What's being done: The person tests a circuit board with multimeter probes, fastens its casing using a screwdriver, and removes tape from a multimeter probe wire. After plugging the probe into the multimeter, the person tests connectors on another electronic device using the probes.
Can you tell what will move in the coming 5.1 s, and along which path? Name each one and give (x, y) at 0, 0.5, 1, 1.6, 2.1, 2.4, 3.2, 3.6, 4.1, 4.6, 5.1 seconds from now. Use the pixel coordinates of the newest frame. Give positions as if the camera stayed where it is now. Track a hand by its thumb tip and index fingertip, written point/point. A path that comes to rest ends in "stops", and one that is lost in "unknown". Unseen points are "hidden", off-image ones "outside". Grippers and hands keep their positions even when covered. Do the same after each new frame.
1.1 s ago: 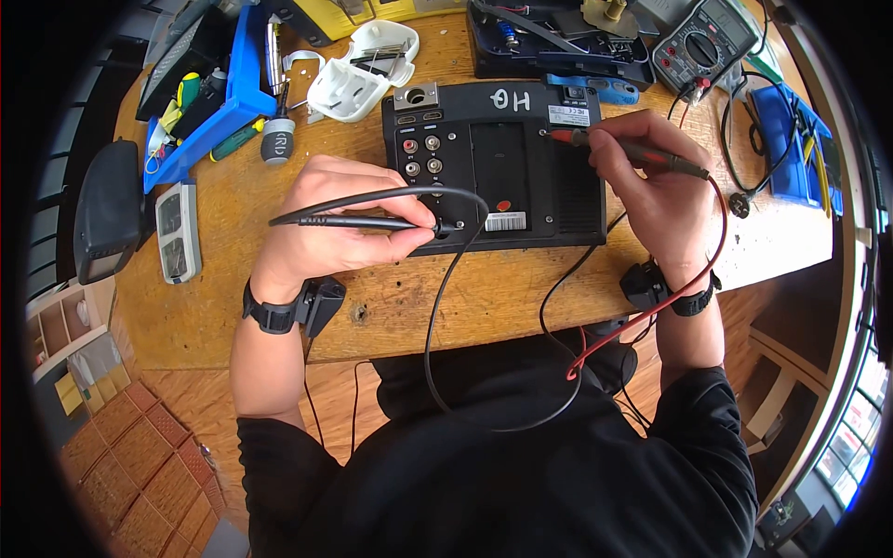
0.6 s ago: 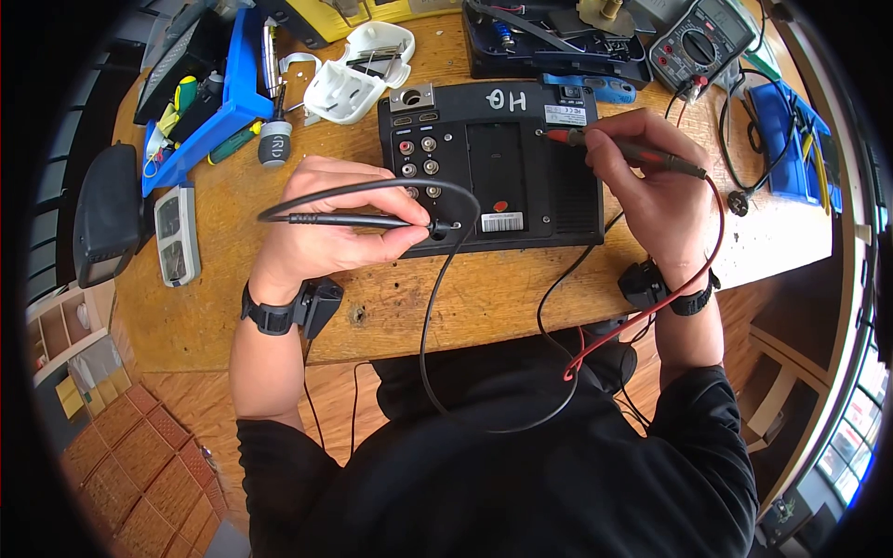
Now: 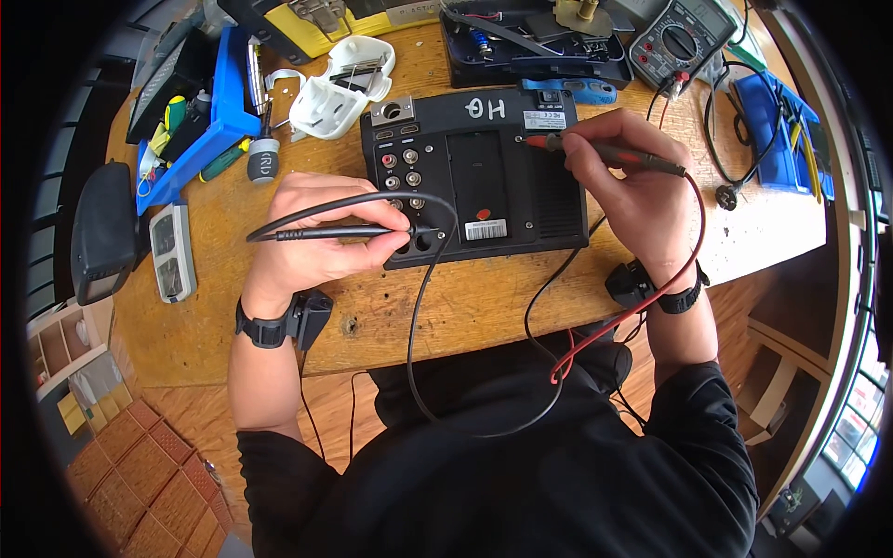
black multimeter probe: (352, 232) (350, 232) (353, 233) (356, 236) (356, 236) (355, 235) (309, 178) (294, 166) (321, 150) (234, 262) (232, 231)
red and gray multimeter probe: (603, 152) (607, 190) (600, 192) (599, 190) (598, 192) (598, 192) (571, 153) (554, 125) (358, 191) (218, 258) (225, 225)
left hand: (398, 241)/(395, 226) (394, 241)/(394, 226) (401, 246)/(398, 228) (405, 247)/(401, 232) (405, 246)/(402, 231) (405, 246)/(401, 231) (349, 179)/(343, 139) (277, 168)/(327, 110) (506, 305)/(482, 178) (242, 251)/(234, 243) (254, 229)/(225, 239)
right hand: (566, 143)/(569, 139) (559, 190)/(565, 192) (557, 191)/(566, 200) (553, 196)/(565, 200) (553, 194)/(567, 200) (555, 192)/(567, 200) (554, 165)/(548, 130) (592, 171)/(536, 115) (474, 473)/(372, 265) (682, 338)/(671, 348) (608, 369)/(607, 367)

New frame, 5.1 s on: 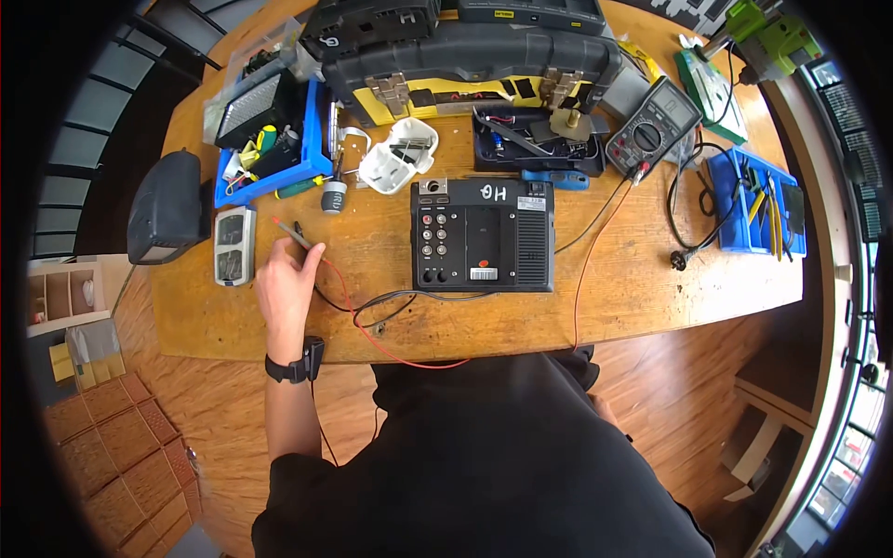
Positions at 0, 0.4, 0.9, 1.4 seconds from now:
left hand: (320, 246)/(293, 247) (366, 287)/(347, 256) (435, 324)/(429, 313) (421, 332)/(417, 307)
right hand: (581, 403)/(581, 403) (585, 393)/(590, 396) (626, 313)/(630, 316) (613, 333)/(617, 326)

